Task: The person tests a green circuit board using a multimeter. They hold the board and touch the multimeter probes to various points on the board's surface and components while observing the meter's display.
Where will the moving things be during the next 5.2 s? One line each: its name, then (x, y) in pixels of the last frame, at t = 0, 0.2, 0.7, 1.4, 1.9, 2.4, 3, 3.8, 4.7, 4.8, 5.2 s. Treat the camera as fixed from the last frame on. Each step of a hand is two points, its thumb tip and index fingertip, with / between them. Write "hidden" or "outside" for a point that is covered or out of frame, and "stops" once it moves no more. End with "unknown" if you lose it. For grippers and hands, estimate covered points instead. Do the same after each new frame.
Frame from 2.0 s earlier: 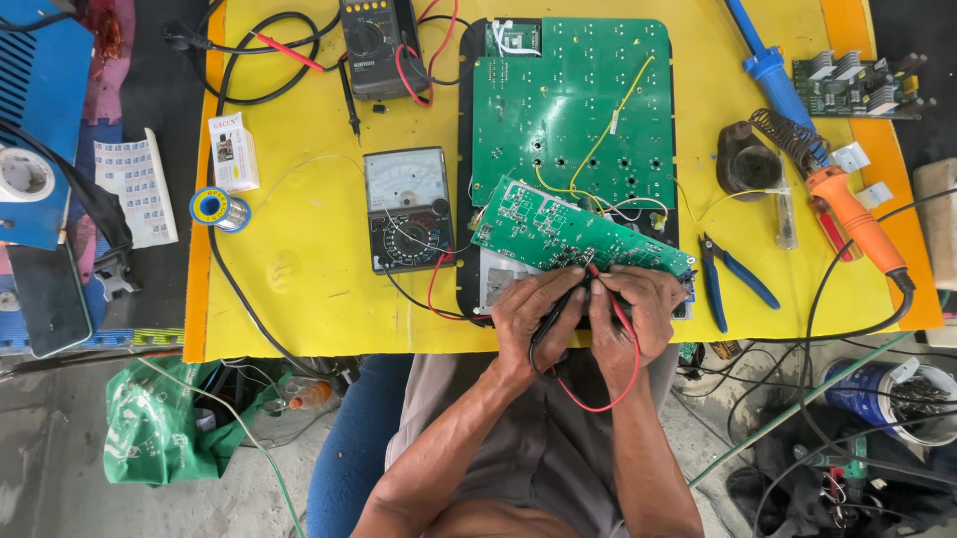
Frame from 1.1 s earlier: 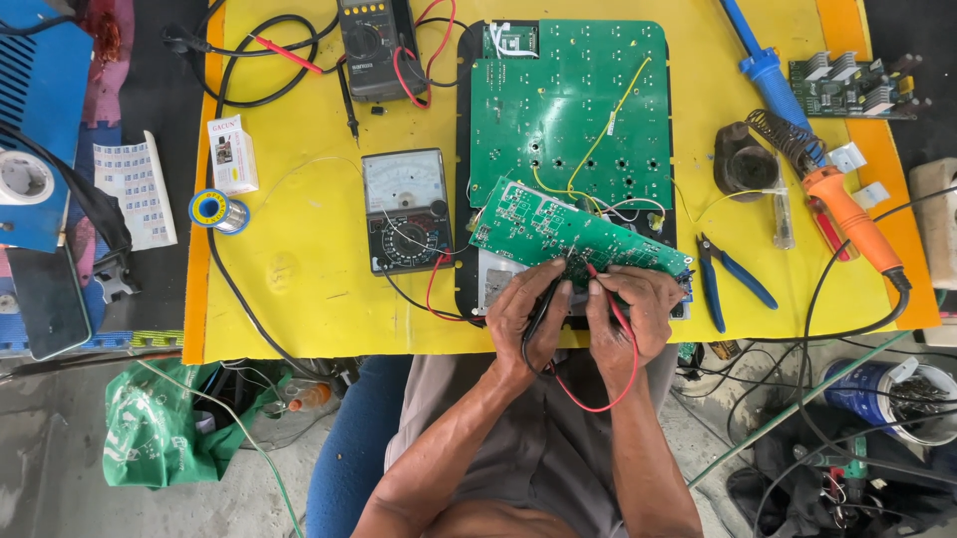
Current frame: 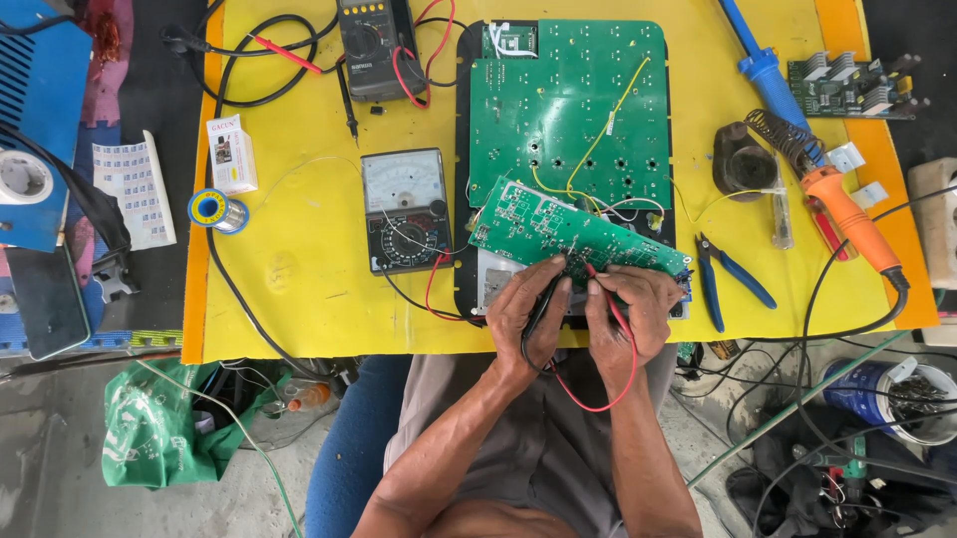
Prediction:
left hand: (569, 284)/(564, 265) (566, 285)/(561, 263) (569, 278)/(564, 256) (569, 278)/(566, 256) (569, 278)/(565, 258) (569, 278)/(564, 256) (578, 263)/(573, 241) (573, 268)/(570, 246) (579, 262)/(577, 238) stops

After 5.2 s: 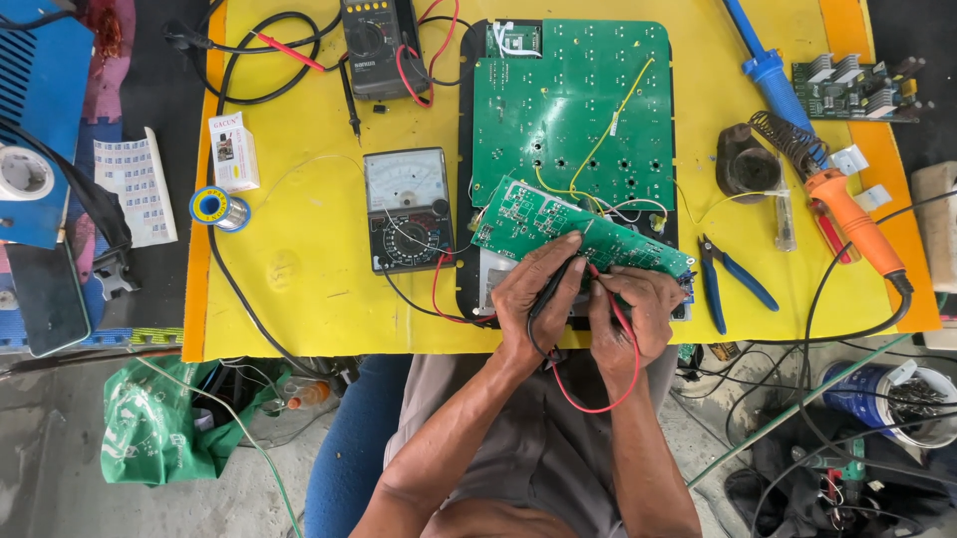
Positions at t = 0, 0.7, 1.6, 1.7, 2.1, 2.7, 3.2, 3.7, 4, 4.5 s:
red multimeter probe: (612, 299) (612, 298) (611, 298) (611, 299) (611, 300) (625, 244) (607, 226) (575, 203) (590, 195) (615, 217)
black multimeter probe: (550, 285) (550, 286) (550, 287) (550, 287) (548, 287) (503, 290) (490, 310) (493, 317) (492, 316) (489, 293)
left hand: (582, 262)/(579, 239) (582, 263)/(580, 241) (580, 263)/(579, 239) (580, 264)/(578, 240) (581, 264)/(577, 240) (526, 274)/(521, 253) (508, 296)/(500, 274) (509, 306)/(505, 286) (510, 304)/(503, 282) (512, 276)/(501, 252)
right hand: (596, 277)/(607, 282) (595, 277)/(605, 284) (596, 278)/(604, 284) (595, 277)/(604, 285) (597, 279)/(604, 283) (602, 221)/(599, 210) (574, 208)/(570, 199) (538, 198)/(523, 189) (551, 191)/(540, 179) (593, 214)/(592, 188)

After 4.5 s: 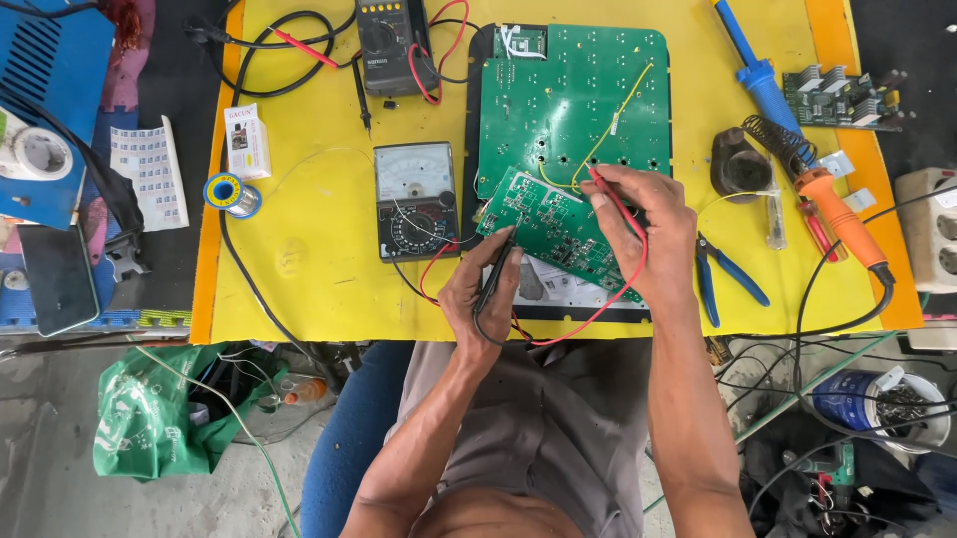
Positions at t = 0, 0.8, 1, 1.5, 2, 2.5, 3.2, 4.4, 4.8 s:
red multimeter probe: (616, 202) (630, 211) (608, 233) (604, 241) (588, 273) (584, 270) stops
black multimeter probe: (495, 273) (504, 278) (503, 278) (514, 281) (518, 286) (517, 286) stops
left hand: (517, 258)/(507, 235) (528, 267)/(520, 244) (528, 266)/(520, 242) (540, 264)/(533, 240) (544, 267)/(540, 245) (540, 264)/(536, 241) (542, 265)/(537, 242) (531, 270)/(532, 256) (531, 269)/(532, 257)
right hand: (595, 199)/(595, 174) (611, 198)/(611, 179) (592, 225)/(599, 204) (585, 224)/(586, 209) (571, 258)/(572, 245) (566, 255)/(567, 242) (565, 255)/(568, 242) (562, 259)/(562, 248) (562, 257)/(561, 247)

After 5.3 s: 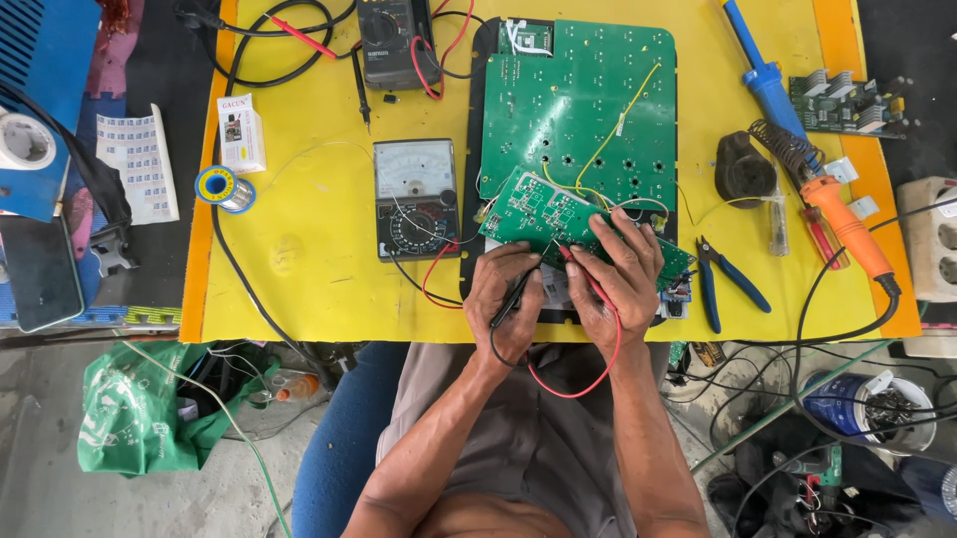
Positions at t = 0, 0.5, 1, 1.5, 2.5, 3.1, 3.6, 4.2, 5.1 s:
red multimeter probe: (585, 275) (608, 284) (608, 284) (606, 281) (605, 280) (604, 280) (604, 280) (603, 279) (586, 326)
black multimeter probe: (514, 293) (515, 295) (525, 299) (527, 297) (526, 298) (526, 298) (525, 298) (526, 297) (539, 323)
left hand: (536, 272)/(537, 260) (541, 276)/(543, 263) (554, 279)/(556, 264) (555, 276)/(558, 257) (555, 275)/(559, 259) (556, 275)/(558, 259) (556, 275)/(558, 259) (556, 275)/(558, 259) (568, 301)/(571, 295)
right hand: (568, 260)/(567, 250) (590, 267)/(588, 256) (593, 267)/(592, 258) (591, 264)/(590, 256) (591, 263)/(589, 253) (587, 264)/(586, 253) (587, 265)/(586, 254) (587, 264)/(585, 254) (571, 303)/(573, 306)

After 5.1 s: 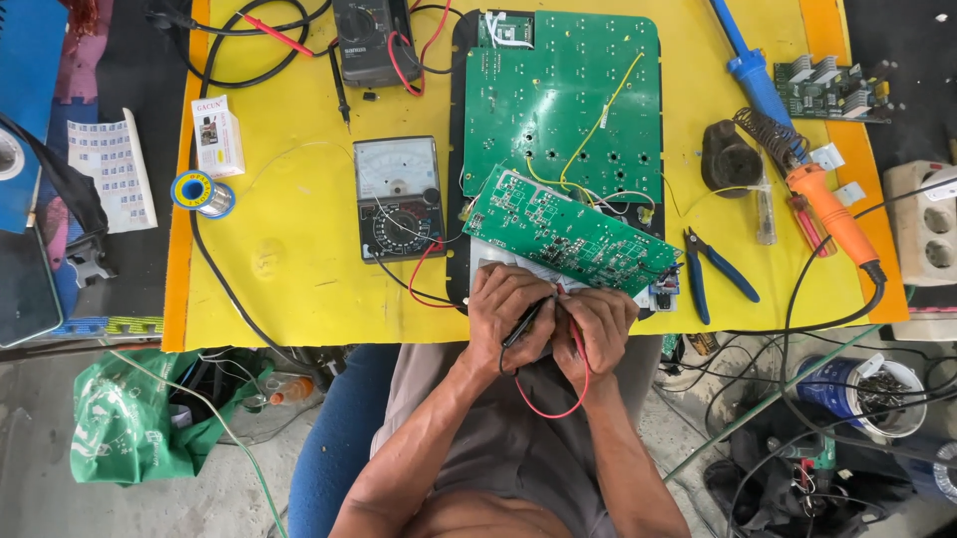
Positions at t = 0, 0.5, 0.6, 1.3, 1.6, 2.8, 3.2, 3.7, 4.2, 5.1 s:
narrow green circuit board: (573, 233) (573, 233) (573, 233) (573, 233) (573, 233) (573, 233) (573, 233) (573, 234) (575, 224) (581, 171)
red multimeter probe: (573, 323) (579, 299) (576, 296) (575, 294) (573, 290) (573, 309) (635, 296) (675, 293) (682, 277) (707, 206)
black multimeter probe: (525, 321) (521, 317) (520, 317) (520, 318) (520, 318) (521, 319) (486, 313) (443, 273) (449, 258) (446, 205)
left hand: (554, 298)/(557, 292) (546, 297)/(550, 286) (549, 297)/(550, 287) (548, 296)/(549, 286) (548, 297)/(550, 287) (548, 297)/(551, 286) (507, 292)/(510, 270) (456, 249)/(449, 220) (470, 231)/(468, 203) (462, 185)/(465, 156)
right hand: (558, 300)/(560, 303) (570, 298)/(573, 280) (565, 298)/(569, 280) (565, 290)/(566, 272) (563, 289)/(565, 268) (561, 295)/(561, 284) (618, 306)/(635, 282) (655, 304)/(676, 281) (664, 279)/(689, 262) (714, 222)/(719, 195)

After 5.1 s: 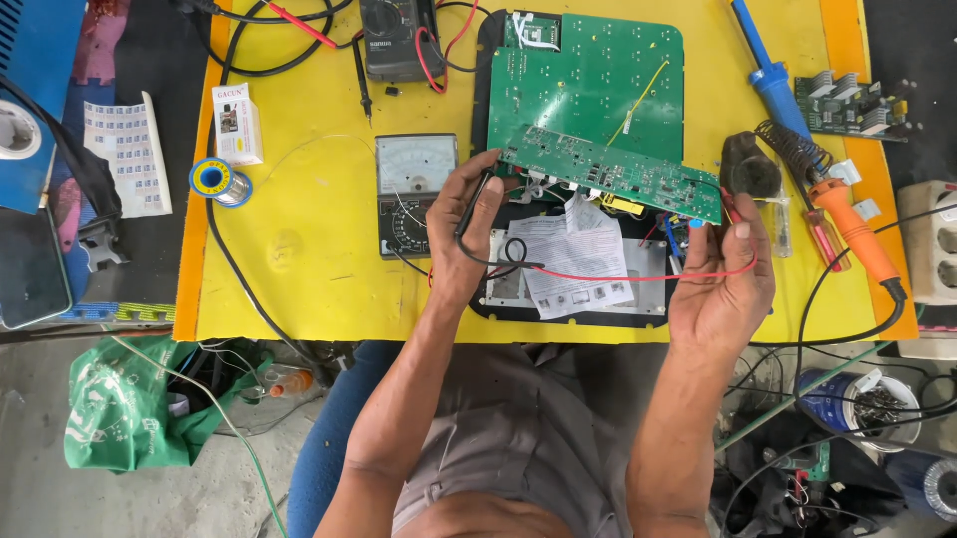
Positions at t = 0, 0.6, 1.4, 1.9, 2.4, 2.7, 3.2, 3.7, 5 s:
narrow green circuit board: (610, 173) (611, 173) (608, 181) (607, 194) (603, 206) (603, 213) (605, 214) (605, 215) (610, 240)
red multimeter probe: (733, 214) (733, 211) (729, 229) (728, 244) (717, 257) (709, 262) (707, 263) (709, 263) (735, 264)
black multimeter probe: (474, 202) (477, 204) (475, 214) (468, 243) (467, 263) (470, 270) (473, 270) (472, 269) (479, 260)
left hand: (492, 183)/(496, 153) (495, 185)/(494, 154) (497, 196)/(496, 166) (494, 227)/(491, 199) (490, 249)/(489, 221) (491, 256)/(490, 230) (491, 256)/(492, 229) (491, 255)/(492, 229) (501, 228)/(506, 208)
right hand: (740, 230)/(745, 204) (741, 230)/(747, 203) (729, 237)/(739, 212) (707, 255)/(735, 227) (693, 267)/(729, 242) (686, 269)/(725, 246) (683, 270)/(720, 251) (684, 269)/(722, 251) (725, 263)/(736, 251)

